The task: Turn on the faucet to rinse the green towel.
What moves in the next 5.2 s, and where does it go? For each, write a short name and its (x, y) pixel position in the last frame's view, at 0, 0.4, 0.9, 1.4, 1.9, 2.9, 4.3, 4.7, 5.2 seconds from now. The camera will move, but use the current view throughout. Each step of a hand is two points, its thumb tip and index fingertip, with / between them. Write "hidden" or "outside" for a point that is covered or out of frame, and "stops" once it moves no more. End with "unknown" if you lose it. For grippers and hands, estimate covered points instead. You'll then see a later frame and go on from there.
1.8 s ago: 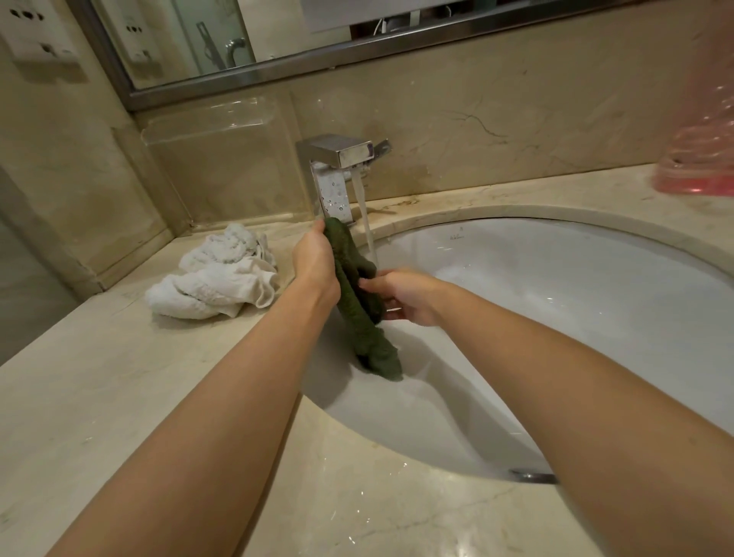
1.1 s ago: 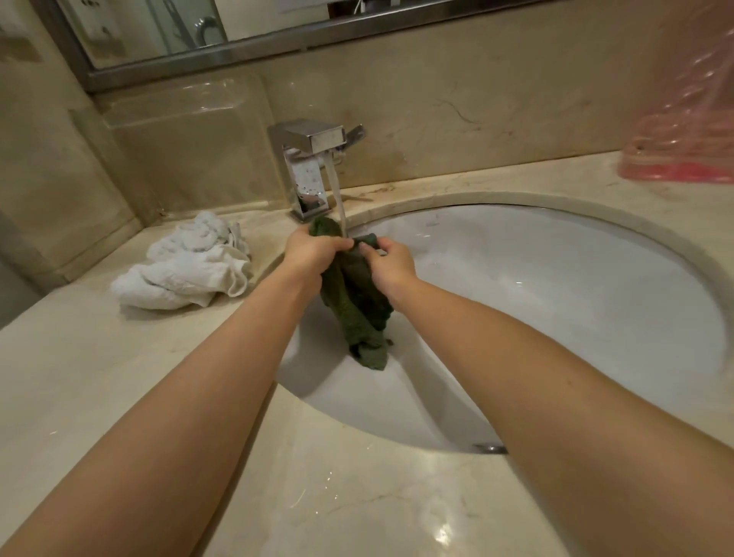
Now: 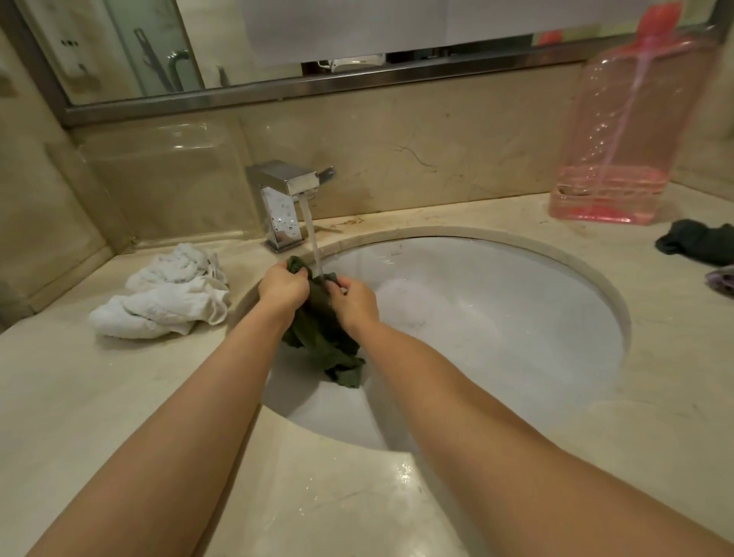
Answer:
green towel: (322, 324) (305, 309) (335, 324) (339, 313) (325, 307) (332, 274) (334, 268) (332, 275) (330, 305)
left hand: (301, 267)/(300, 266) (270, 246)/(270, 243) (340, 270)/(294, 279) (326, 271)/(326, 285) (307, 258)/(314, 273) (321, 244)/(346, 278) (302, 227)/(354, 248) (323, 234)/(338, 248) (313, 239)/(335, 268)
right hand: (325, 280)/(320, 285) (313, 270)/(300, 300) (345, 254)/(347, 257) (366, 264)/(365, 283) (333, 275)/(324, 286) (350, 223)/(331, 242) (339, 229)/(333, 253) (345, 236)/(347, 250) (330, 231)/(320, 263)

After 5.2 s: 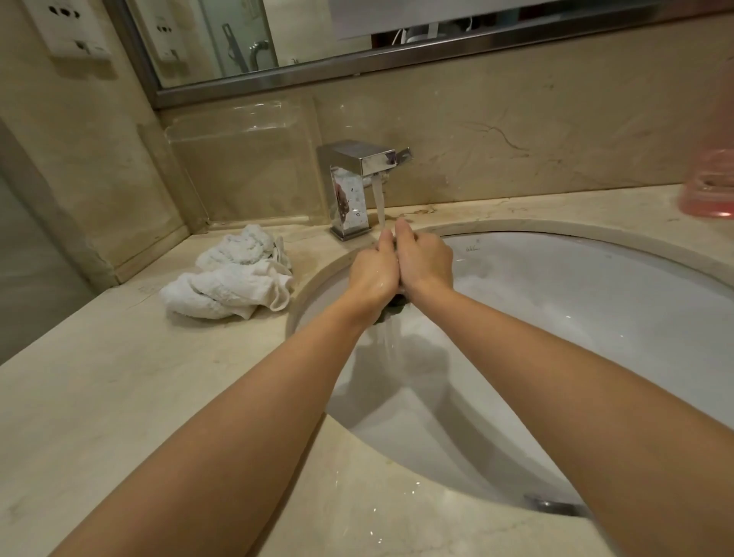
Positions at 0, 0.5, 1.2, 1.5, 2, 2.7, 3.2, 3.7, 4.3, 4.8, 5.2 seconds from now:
green towel: (396, 301) (394, 260) (440, 301) (450, 291) (489, 272) (488, 209) (488, 232) (434, 262) (250, 247) (237, 253) (237, 253)
left hand: (382, 226)/(403, 261) (357, 220)/(376, 237) (430, 240)/(426, 245) (458, 327)/(432, 225) (461, 266)/(494, 209) (476, 212)/(480, 222) (496, 240)/(493, 232) (425, 283)/(424, 273) (213, 278)/(209, 239) (314, 257)/(335, 255) (606, 352)/(624, 374)
right hand: (402, 219)/(388, 254) (399, 198)/(404, 184) (394, 234)/(409, 266) (430, 271)/(421, 283) (468, 278)/(441, 268) (498, 192)/(492, 188) (508, 226)/(502, 212) (432, 278)/(419, 231) (250, 260)/(227, 226) (400, 277)/(368, 276) outside/(699, 279)

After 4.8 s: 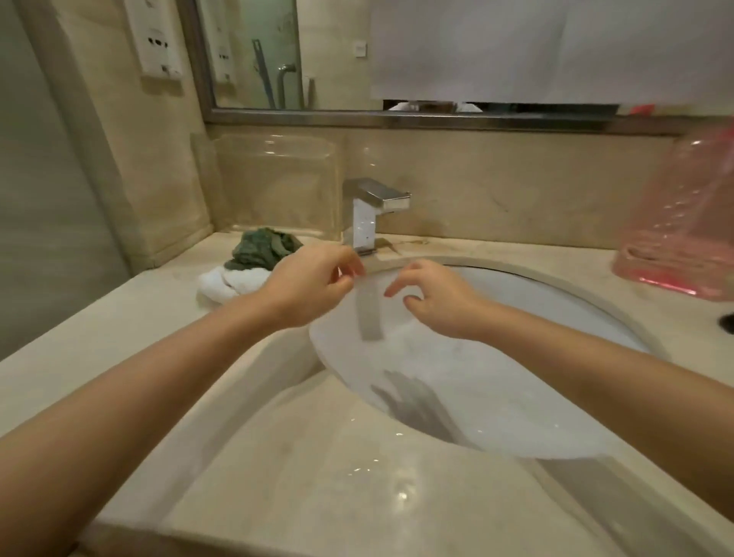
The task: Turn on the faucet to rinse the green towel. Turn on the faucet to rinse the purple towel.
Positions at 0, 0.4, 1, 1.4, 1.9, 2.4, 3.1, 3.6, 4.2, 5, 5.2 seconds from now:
purple towel: hidden outside outside (596, 293) (399, 258) (392, 257) (407, 262) (396, 268) (383, 276) (399, 278) (396, 281)
left hand: (350, 270)/(364, 271) (546, 365)/(557, 382) (646, 379)/(663, 398) (583, 337)/(560, 263) (412, 259)/(405, 260) (407, 274)/(383, 252) (389, 256)/(406, 275) (410, 255)/(386, 242) (341, 248)/(363, 254) (388, 246)/(389, 256) (384, 240)/(392, 252)
right hand: (408, 294)/(383, 290) (647, 332)/(616, 324) outside (559, 261)/(549, 253) (423, 245)/(415, 204) (411, 247)/(408, 211) (423, 252)/(402, 251) (404, 258)/(400, 271) (402, 254)/(382, 269) (413, 249)/(398, 257) (398, 247)/(393, 255)

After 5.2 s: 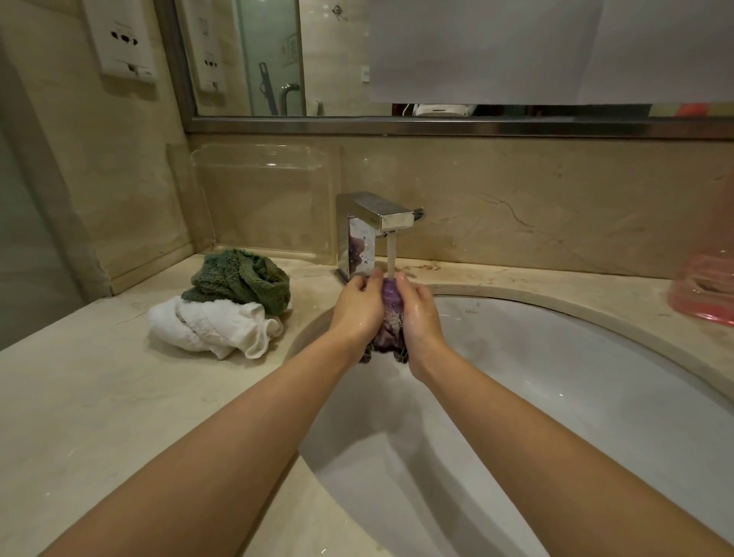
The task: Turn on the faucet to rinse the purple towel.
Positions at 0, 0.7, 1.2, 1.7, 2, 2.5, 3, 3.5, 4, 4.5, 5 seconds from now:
purple towel: (390, 318) (391, 312) (403, 314) (394, 310) (416, 315) (405, 318) (369, 321) (387, 304) (396, 306) (392, 314) (400, 310)
left hand: (378, 265)/(389, 279) (372, 251)/(390, 291) (398, 274)/(386, 284) (345, 260)/(369, 286) (400, 271)/(421, 301) (393, 272)/(419, 300) (341, 249)/(357, 262) (362, 259)/(352, 273) (379, 263)/(379, 284) (373, 272)/(397, 299) (392, 257)/(383, 280)
right hand: (395, 273)/(390, 283) (429, 271)/(413, 283) (428, 278)/(409, 295) (421, 278)/(412, 278) (439, 275)/(411, 281) (431, 268)/(394, 287) (362, 287)/(349, 324) (393, 304)/(391, 299) (386, 260)/(395, 277) (403, 266)/(389, 289) (433, 269)/(416, 291)

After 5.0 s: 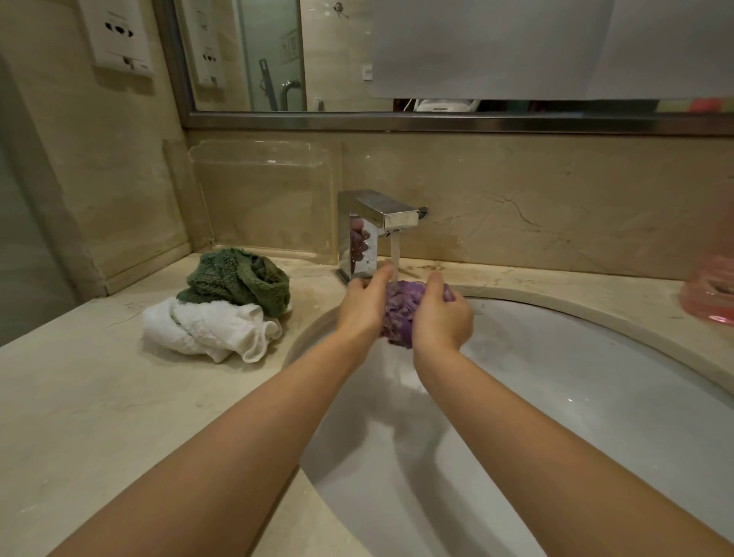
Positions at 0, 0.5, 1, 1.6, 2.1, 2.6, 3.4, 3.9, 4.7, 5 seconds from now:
purple towel: (404, 311) (400, 288) (392, 306) (399, 312) (412, 315) (387, 312) (428, 296) (401, 304) (389, 316) (379, 316)
left hand: (395, 257)/(386, 281) (371, 277)/(380, 281) (371, 265)/(398, 285) (392, 271)/(410, 288) (419, 277)/(410, 288) (360, 234)/(383, 256) (402, 279)/(407, 301) (374, 274)/(419, 308) (390, 273)/(400, 286) (380, 287)/(393, 303)
right hand: (437, 270)/(420, 292) (383, 274)/(422, 262) (413, 261)/(399, 282) (404, 268)/(384, 282) (425, 265)/(409, 279) (410, 291)/(393, 310) (456, 287)/(448, 276) (427, 295)/(414, 276) (396, 263)/(386, 289) (386, 274)/(378, 297)

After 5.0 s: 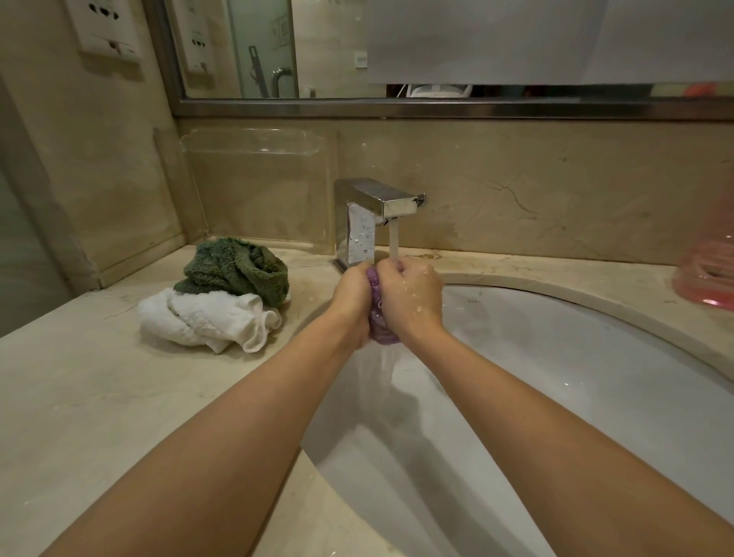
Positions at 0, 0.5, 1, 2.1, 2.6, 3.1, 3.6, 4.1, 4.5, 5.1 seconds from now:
purple towel: (378, 304) (396, 291) (412, 289) (390, 292) (404, 303) (464, 350) (529, 341) (519, 253) (491, 286) (427, 304)
left hand: (379, 275)/(392, 291) (393, 255)/(397, 258) (402, 269)/(399, 274) (352, 258)/(376, 272) (367, 248)/(386, 272) (471, 278)/(483, 295) (509, 341)/(544, 271) (512, 270)/(514, 270) (475, 313)/(483, 297) (421, 335)/(415, 326)
right hand: (385, 262)/(378, 285) (403, 244)/(371, 302) (428, 280)/(414, 271) (387, 247)/(419, 222) (423, 233)/(414, 200) (450, 395)/(436, 369) (513, 393)/(528, 367) (523, 259)/(517, 254) (495, 283)/(487, 272) (434, 329)/(418, 285)

